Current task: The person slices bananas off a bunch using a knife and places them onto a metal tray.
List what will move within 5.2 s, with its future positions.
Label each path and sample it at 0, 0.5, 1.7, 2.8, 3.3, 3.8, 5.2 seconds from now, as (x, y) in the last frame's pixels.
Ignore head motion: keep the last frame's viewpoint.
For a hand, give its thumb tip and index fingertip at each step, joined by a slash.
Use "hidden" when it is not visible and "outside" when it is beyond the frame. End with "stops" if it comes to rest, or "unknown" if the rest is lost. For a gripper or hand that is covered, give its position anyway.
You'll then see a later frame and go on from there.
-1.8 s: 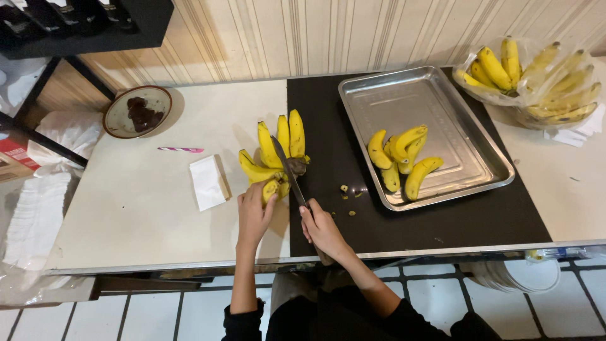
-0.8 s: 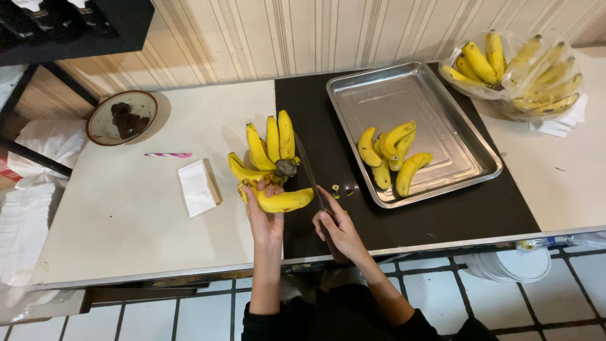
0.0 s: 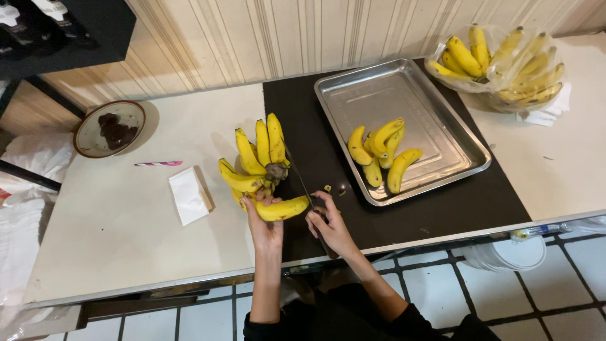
large knife with wooden handle: (308, 197) (328, 205) (297, 186) (271, 186) (284, 191) (277, 188) (268, 184)
single yellow banana: (276, 210) (270, 201) (397, 170) stops
left hand: (243, 196)/(254, 193) (238, 187)/(244, 183) (271, 194)/(254, 189) (264, 197)/(250, 187) (264, 199)/(252, 186) (261, 196)/(248, 184) (259, 195)/(247, 183)
right hand: (312, 214)/(312, 196) (325, 207)/(330, 197) (313, 198)/(308, 198) (279, 193)/(289, 187) (292, 196)/(302, 190) (285, 195)/(295, 192) (274, 190)/(288, 194)

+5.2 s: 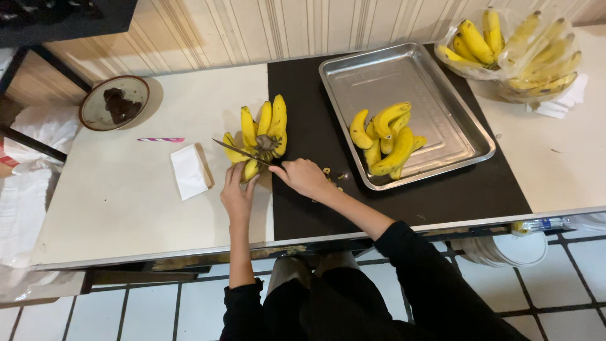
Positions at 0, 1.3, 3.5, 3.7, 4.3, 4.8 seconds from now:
large knife with wooden handle: (266, 163) (259, 165) (302, 181) (311, 177) stops
single yellow banana: (249, 170) (251, 177) (260, 198) (263, 190) (272, 187) (275, 189)
left hand: (257, 174)/(245, 162) (259, 181)/(248, 168) (237, 193)/(236, 181) (243, 189)/(249, 178) (251, 188)/(257, 168) (250, 187)/(262, 173)
right hand: (271, 169)/(286, 174) (263, 171)/(278, 176) (310, 191)/(302, 178) (317, 184)/(309, 175) (318, 183)/(311, 174) (318, 187)/(313, 178)

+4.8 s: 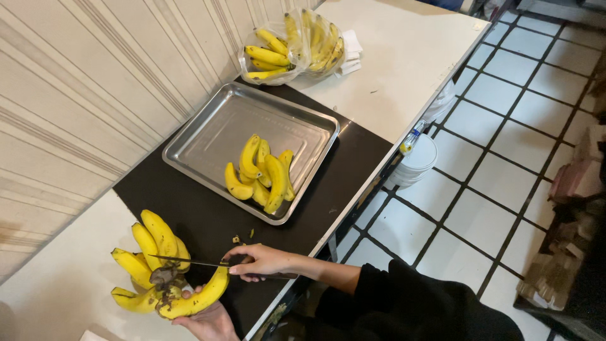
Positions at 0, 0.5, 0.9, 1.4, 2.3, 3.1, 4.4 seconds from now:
large knife with wooden handle: (223, 265) (222, 265) (228, 255) (232, 247) (240, 258) (248, 249) (225, 269)
single yellow banana: (202, 299) (202, 300) (202, 301) (201, 302) (213, 315) (224, 293) (258, 169)
left hand: (173, 322)/(177, 297) (176, 319)/(182, 294) (175, 322)/(179, 296) (174, 324)/(181, 299) (184, 321)/(192, 300) (192, 301)/(196, 284) (199, 277)/(178, 274)
right hand: (231, 271)/(223, 264) (228, 271)/(226, 264) (231, 264)/(230, 253) (244, 256)/(221, 252) (242, 255)/(235, 257) (251, 282)/(249, 265) (235, 279)/(228, 269)

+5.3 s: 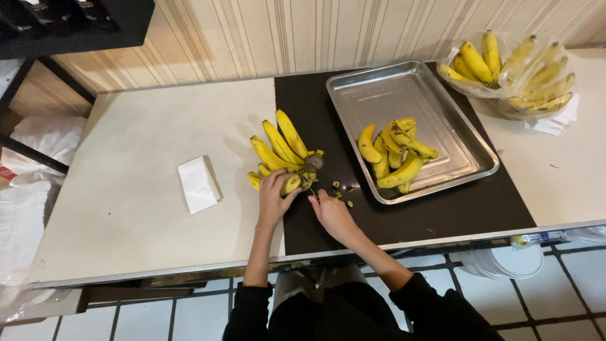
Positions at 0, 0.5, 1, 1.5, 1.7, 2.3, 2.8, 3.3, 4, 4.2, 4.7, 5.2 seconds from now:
large knife with wooden handle: (313, 194) (309, 191) (322, 206) (322, 198) (326, 194) (372, 184) (419, 198) (362, 190) (308, 188) (302, 186) (306, 191) (294, 187)
single yellow banana: (279, 185) (263, 193) (274, 204) (284, 207) (283, 207) (303, 196) (381, 147) (385, 156) stops
left hand: (302, 188)/(293, 173) (262, 192)/(255, 179) (236, 195)/(248, 179) (249, 191)/(263, 179) (247, 194)/(261, 181) (279, 190)/(282, 178) (397, 180)/(409, 163) (307, 179)/(285, 173) (285, 185)/(274, 180) stops
right hand: (310, 200)/(317, 197) (319, 206)/(312, 202) (323, 211)/(314, 190) (328, 209)/(321, 197) (330, 204)/(326, 188) (375, 191)/(389, 166) (432, 196)/(397, 195) (357, 201)/(344, 192) (313, 196)/(325, 194) (305, 193)/(317, 190) (309, 198)/(322, 197) (295, 193)/(309, 197)

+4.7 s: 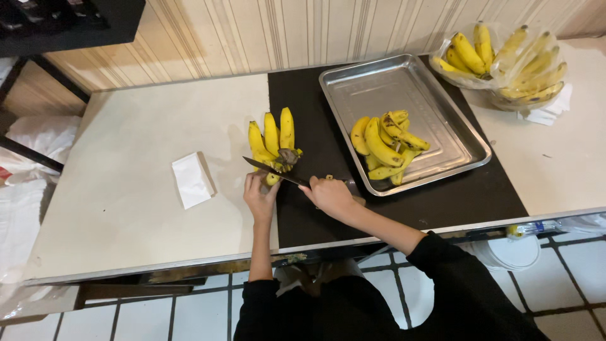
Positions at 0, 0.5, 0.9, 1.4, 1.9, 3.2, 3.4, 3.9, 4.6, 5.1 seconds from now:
large knife with wooden handle: (300, 183) (288, 179) (301, 182) (293, 181) (286, 178) (314, 183) (314, 184) (316, 182) (321, 181) (381, 170)
single yellow banana: (270, 179) (268, 179) (265, 179) (263, 180) (263, 180) (274, 193) (277, 193) (281, 194) (281, 196) (318, 170)
left hand: (278, 178)/(269, 176) (277, 178)/(266, 174) (275, 178)/(264, 175) (272, 180)/(261, 174) (274, 178)/(261, 174) (243, 191)/(241, 176) (247, 191)/(247, 175) (253, 190)/(254, 174) (255, 192)/(253, 178) (294, 164)/(287, 149)
right hand: (303, 190)/(316, 189) (290, 186)/(304, 190) (303, 189)/(317, 188) (294, 187)/(308, 189) (287, 185)/(300, 184) (326, 190)/(315, 173) (325, 191)/(315, 173) (324, 188)/(317, 178) (326, 183)/(327, 177) (389, 174)/(380, 168)

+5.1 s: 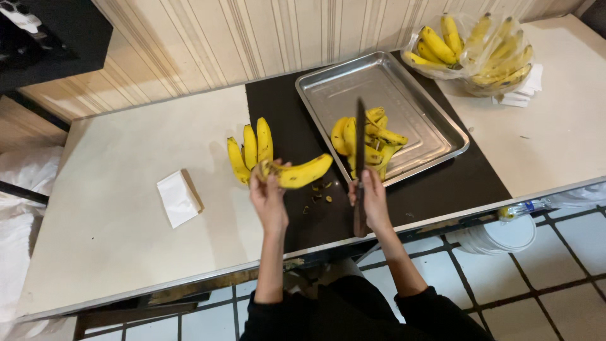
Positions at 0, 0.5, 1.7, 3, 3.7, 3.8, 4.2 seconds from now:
large knife with wooden handle: (360, 169) (417, 173) (293, 184) (299, 192) (291, 183) (294, 188) (296, 188)
banana bunch with dark crown: (252, 152) (252, 152) (265, 155) stops
single yellow banana: (296, 175) (381, 114) (398, 130) stops
single yellow banana: hidden hidden (255, 174) (256, 173) (259, 176) (241, 184) (253, 197)
left hand: (272, 173)/(264, 158) (377, 102)/(363, 103) (285, 178)/(275, 166) (285, 178)/(274, 162) (273, 178)/(262, 164) (237, 184)/(233, 173) (215, 198)/(228, 182)
right hand: (367, 172)/(358, 167) (422, 180)/(413, 177) (301, 203)/(299, 186) (304, 209)/(309, 201) (296, 201)/(297, 196) (296, 205)/(295, 201) (306, 193)/(291, 183)

